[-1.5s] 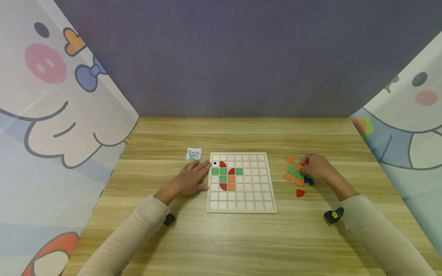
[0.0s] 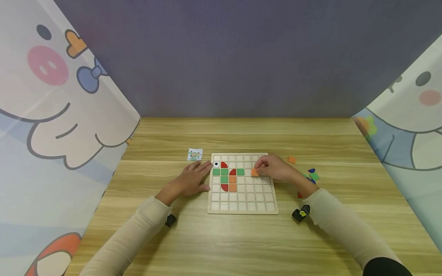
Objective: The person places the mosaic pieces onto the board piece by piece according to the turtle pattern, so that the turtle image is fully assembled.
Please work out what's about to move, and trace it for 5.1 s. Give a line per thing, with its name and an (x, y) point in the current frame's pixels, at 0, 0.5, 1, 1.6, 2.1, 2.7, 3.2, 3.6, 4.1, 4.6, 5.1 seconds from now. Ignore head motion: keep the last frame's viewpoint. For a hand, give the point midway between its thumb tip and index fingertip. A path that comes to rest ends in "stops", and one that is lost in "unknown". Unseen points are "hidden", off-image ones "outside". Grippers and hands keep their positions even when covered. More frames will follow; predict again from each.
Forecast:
orange square tile: (255, 172) (246, 178) (241, 179) stops
green square tile: (294, 172) (294, 172) (294, 172) (294, 172) hidden hidden (294, 171) (294, 170) (292, 170) (281, 168) (273, 174)
right hand: (257, 172) (247, 178) (242, 180) (249, 177) (266, 172) (291, 172) (295, 173) (295, 173) (295, 170) (284, 167) (275, 174)

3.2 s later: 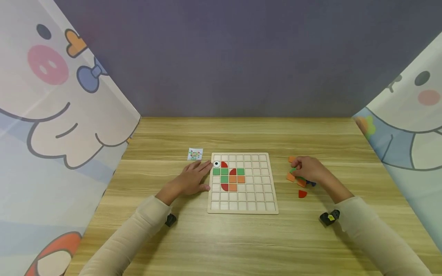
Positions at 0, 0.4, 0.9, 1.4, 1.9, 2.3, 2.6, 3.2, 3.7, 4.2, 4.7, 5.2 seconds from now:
green square tile: (294, 170) (294, 169) (292, 169) (281, 168) (273, 173) (264, 179) (256, 182) (245, 187) stops
right hand: (295, 173) (295, 173) (295, 169) (284, 167) (275, 173) (265, 179) (258, 183) (246, 188) (243, 188) (249, 182) (265, 169) (285, 158)

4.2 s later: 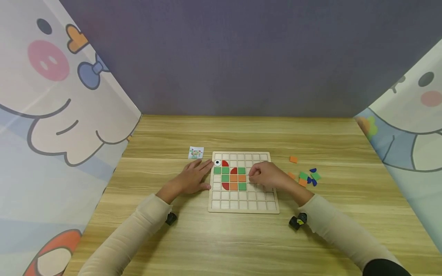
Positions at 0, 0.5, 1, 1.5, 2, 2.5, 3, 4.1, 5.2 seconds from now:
orange square tile: (294, 159) (294, 159) (293, 159) (293, 158) (293, 158) (292, 159) (284, 160) (265, 164) (249, 170)
right hand: (250, 181) (266, 169) (287, 158) (292, 159) (294, 160) (294, 160) (287, 158) (266, 163) (252, 170)

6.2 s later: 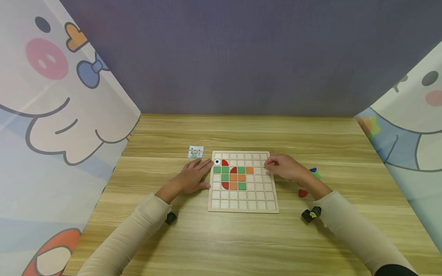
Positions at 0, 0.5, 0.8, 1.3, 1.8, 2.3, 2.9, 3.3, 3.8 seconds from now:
green square tile: (303, 175) (303, 175) (303, 175) (303, 175) (303, 175) (303, 175) (302, 170) (297, 170) (288, 168)
right hand: (267, 168) (280, 170) (290, 170) (307, 173) (306, 178) (307, 178) (306, 171) (300, 170) (291, 168)

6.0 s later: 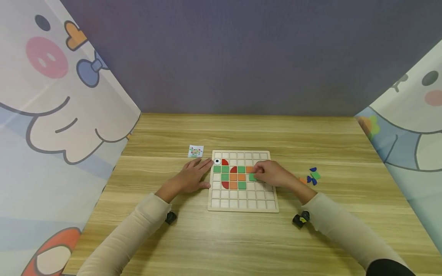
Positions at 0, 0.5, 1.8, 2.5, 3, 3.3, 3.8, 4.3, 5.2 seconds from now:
orange square tile: (303, 180) (303, 180) (303, 180) (303, 180) (303, 180) (303, 180) (302, 181) (301, 181) (285, 172)
right hand: (255, 177) (252, 178) (276, 174) (304, 171) (319, 175) (315, 178) (306, 184) (307, 186) (288, 173)

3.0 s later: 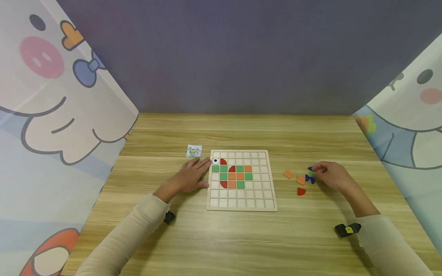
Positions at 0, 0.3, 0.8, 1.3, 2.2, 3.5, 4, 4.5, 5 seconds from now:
orange square tile: (301, 180) (301, 180) (300, 180) (300, 180) (283, 171) (250, 184) stops
right hand: (317, 174) (313, 176) (305, 183) (305, 184) (286, 172) (253, 185) (253, 184) (267, 180) (290, 182)

